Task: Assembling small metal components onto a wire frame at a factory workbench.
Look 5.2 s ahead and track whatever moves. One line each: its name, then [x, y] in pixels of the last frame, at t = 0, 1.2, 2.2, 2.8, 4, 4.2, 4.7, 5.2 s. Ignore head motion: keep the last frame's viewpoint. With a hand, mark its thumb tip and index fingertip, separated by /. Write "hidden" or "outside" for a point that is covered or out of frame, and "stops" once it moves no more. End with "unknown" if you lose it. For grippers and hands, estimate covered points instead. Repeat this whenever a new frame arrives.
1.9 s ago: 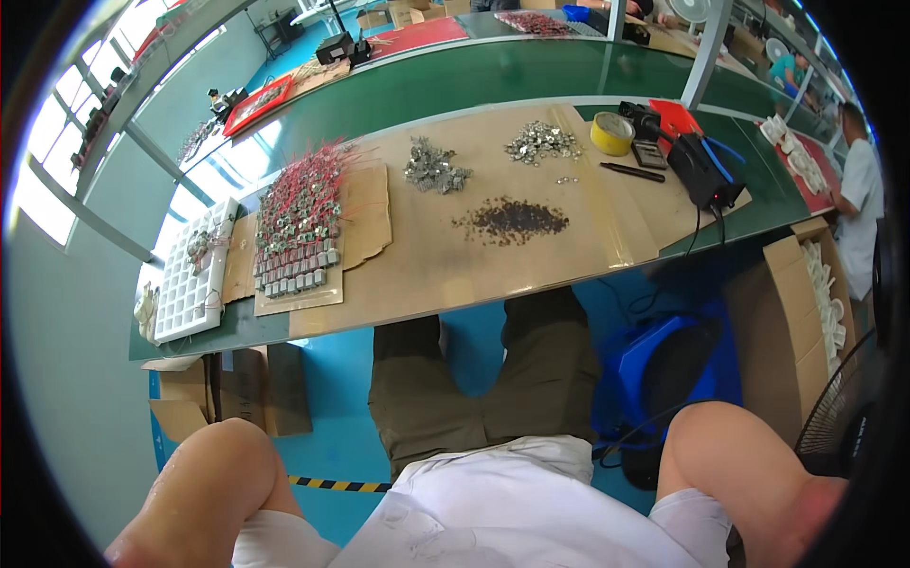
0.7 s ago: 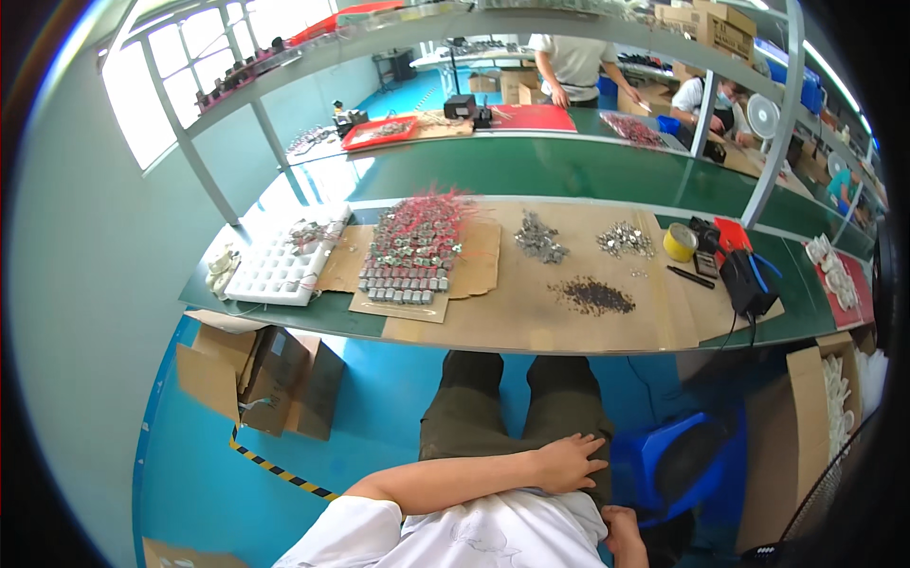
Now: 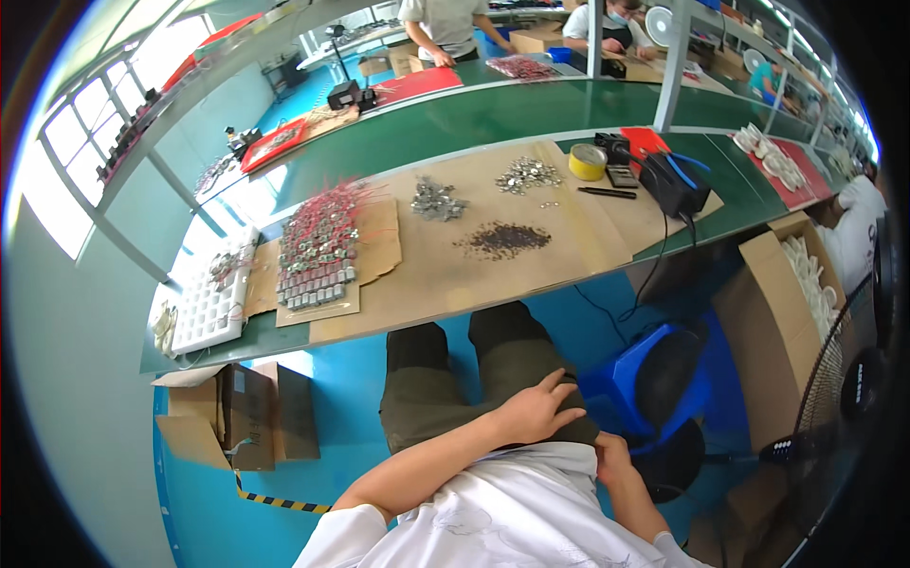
white compartment tray: [215, 291] [215, 291] [215, 291] [215, 291] [215, 291] [204, 297] [194, 289] [201, 294]
long thin silver wire: hidden hidden hidden hidden hidden hidden [217, 297] [285, 180]
left hand: [578, 416]/[573, 388] [197, 42]/[202, 50] [231, 129]/[230, 151] [159, 195]/[170, 208] [259, 332]/[231, 319] [253, 329]/[238, 325] [196, 301]/[193, 307] [210, 314]/[206, 321]
right hand: [593, 438]/[585, 434] [508, 246]/[505, 249] [524, 268]/[521, 272] [460, 294]/[458, 292] [331, 242]/[330, 275] [323, 261]/[325, 291] [312, 262]/[337, 293] [362, 209]/[367, 251]

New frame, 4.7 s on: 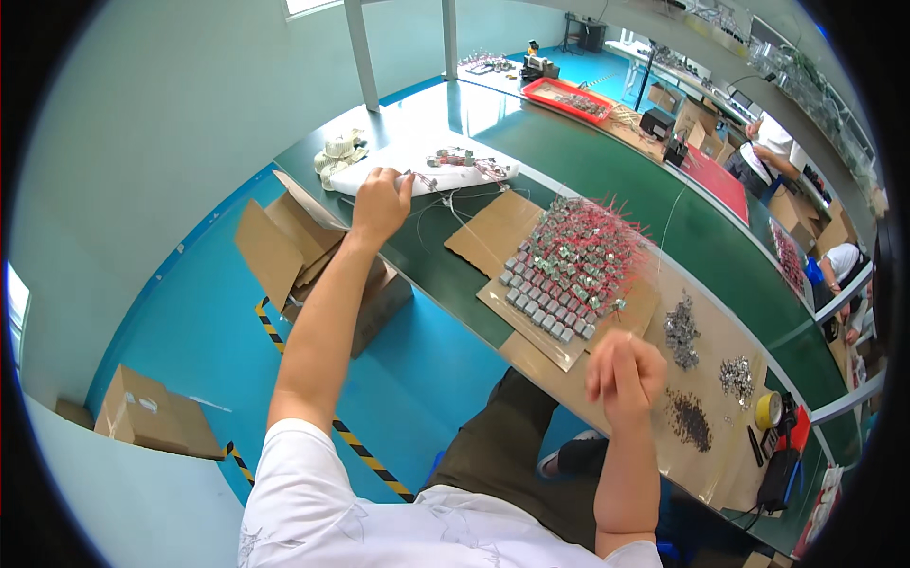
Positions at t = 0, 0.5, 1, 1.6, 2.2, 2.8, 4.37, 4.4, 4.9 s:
white compartment tray: [424, 169] [422, 176] [424, 176] [418, 180] [414, 183] [396, 192] stops
long thin silver wire: [476, 239] [657, 225] [672, 233] [545, 235] [449, 269] [456, 247] [432, 285] [435, 292] [471, 388]
left hand: [409, 176]/[397, 174] [411, 199]/[397, 197] [417, 220]/[392, 218] [417, 229]/[391, 219] [432, 241]/[396, 228] [434, 247]/[404, 218] [393, 220]/[396, 218] [392, 219]/[395, 217] [391, 220]/[384, 203]
right hand: [620, 339]/[606, 381] [695, 348]/[663, 382] [666, 249]/[650, 239] [643, 218]/[623, 214] [425, 301]/[402, 265] [459, 246]/[461, 245] [458, 288]/[461, 288] [460, 298]/[463, 299] [471, 395]/[471, 389]

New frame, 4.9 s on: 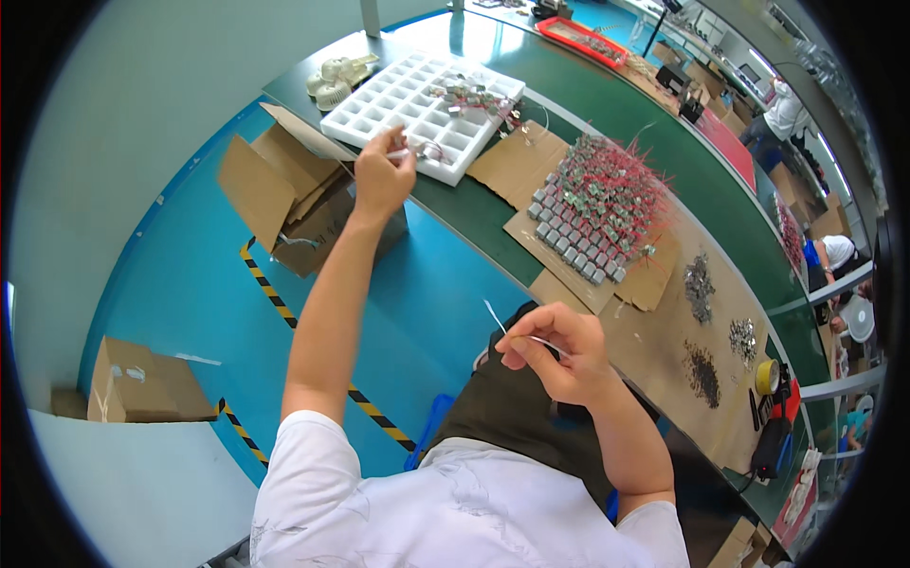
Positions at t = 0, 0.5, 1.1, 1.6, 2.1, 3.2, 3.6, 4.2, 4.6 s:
white compartment tray: [422, 114] [440, 106] [443, 103] [434, 104] stops
long thin silver wire: [505, 334] [524, 383] [615, 541] [625, 546] [585, 567] [346, 482] [355, 384] [412, 464] [430, 488]
left hand: [408, 144]/[400, 126] [398, 134]/[397, 142] [392, 119]/[388, 119] [460, 171]/[441, 213] [486, 227]/[483, 269] outside [300, 391]/[307, 393] [298, 476]/[409, 457] [300, 507]/[342, 456]
right hand: [516, 343]/[517, 336] [460, 435]/[455, 429] outside unknown

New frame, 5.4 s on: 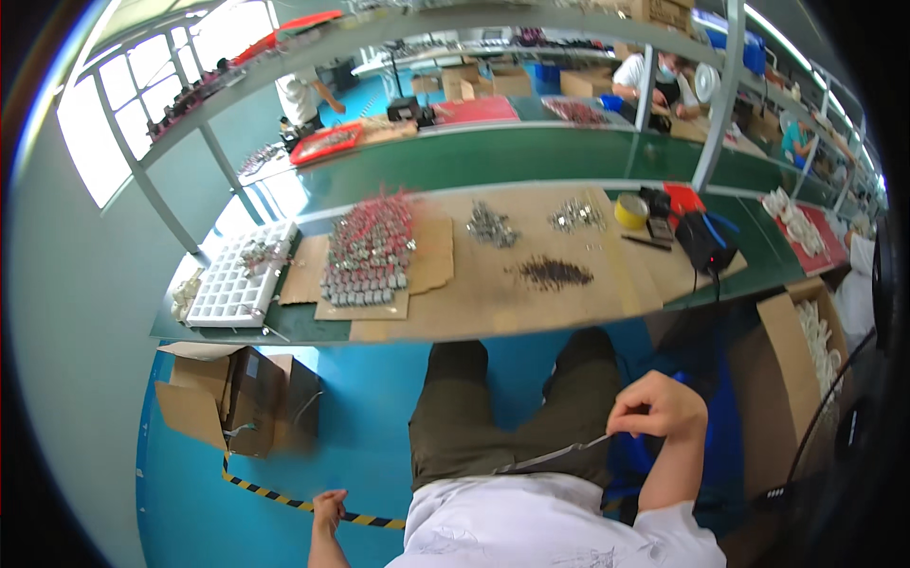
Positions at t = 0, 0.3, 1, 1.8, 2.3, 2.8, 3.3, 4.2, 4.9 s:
long thin silver wire: [540, 459] [497, 453] [490, 385] hidden hidden hidden hidden hidden hidden
left hand: [345, 493]/[345, 495] [319, 491]/[312, 492] [422, 428]/[431, 431] [444, 386]/[447, 373] [440, 374]/[443, 365] [410, 379]/[420, 374] [419, 388]/[432, 389] [450, 410]/[460, 417] [472, 439]/[481, 446]
right hand: [616, 429]/[614, 430] [557, 436]/[556, 432] [577, 367]/[580, 367] [578, 356]/[586, 367] [569, 374]/[578, 382] [578, 411]/[574, 411] [561, 421]/[562, 402] [544, 367]/[547, 369] [552, 391]/[551, 388]

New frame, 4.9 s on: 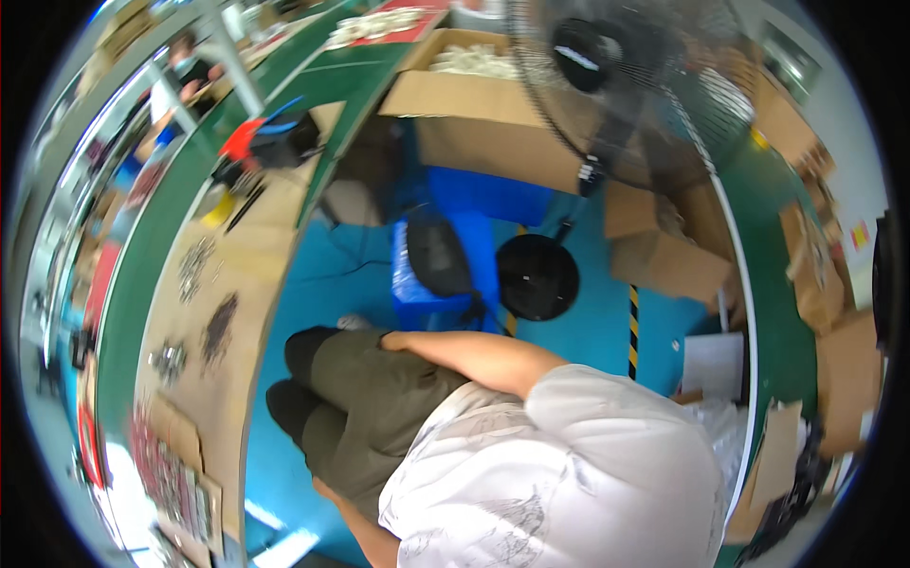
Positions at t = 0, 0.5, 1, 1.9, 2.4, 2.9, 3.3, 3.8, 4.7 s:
long thin silver wire: hidden hidden hidden hidden outside [378, 539] [319, 470] [355, 478] [394, 493]
left hand: [380, 450]/[391, 441] [358, 470]/[367, 459] [345, 488]/[354, 478] [405, 552]/[424, 544] outside/[443, 559] [380, 544]/[396, 528] [331, 511]/[342, 507] [363, 486]/[360, 489] [410, 532]/[427, 532]
right hand: [376, 339]/[374, 338] [428, 355]/[425, 356] [401, 339]/[400, 341] [276, 495]/[248, 494] [228, 438]/[220, 454] [364, 510]/[327, 515] [320, 437]/[311, 441] [365, 424]/[369, 422] [362, 413]/[350, 418]

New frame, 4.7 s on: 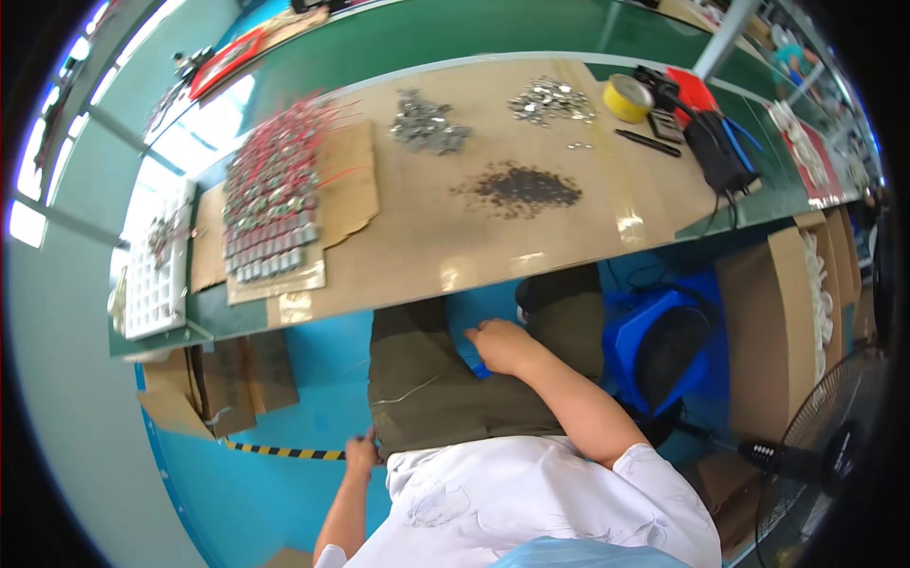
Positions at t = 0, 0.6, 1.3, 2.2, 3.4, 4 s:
long thin silver wire: [405, 395] [411, 378] [421, 352] [554, 121] [547, 174] [522, 143]
blue plastic stool: [481, 366] hidden hidden [523, 326] stops
handful of small shiny metal pieces: hidden hidden hidden [563, 113] [563, 113] [547, 123]
left hand: [374, 428]/[380, 440] [389, 380]/[396, 393] [387, 417]/[385, 427] [536, 128]/[531, 125] [550, 176]/[551, 171] [522, 144]/[519, 139]
right hand: [487, 349]/[473, 337] [470, 308]/[460, 304] [507, 357]/[507, 352] [583, 125]/[587, 122] [580, 125]/[581, 114] [538, 127]/[538, 121]

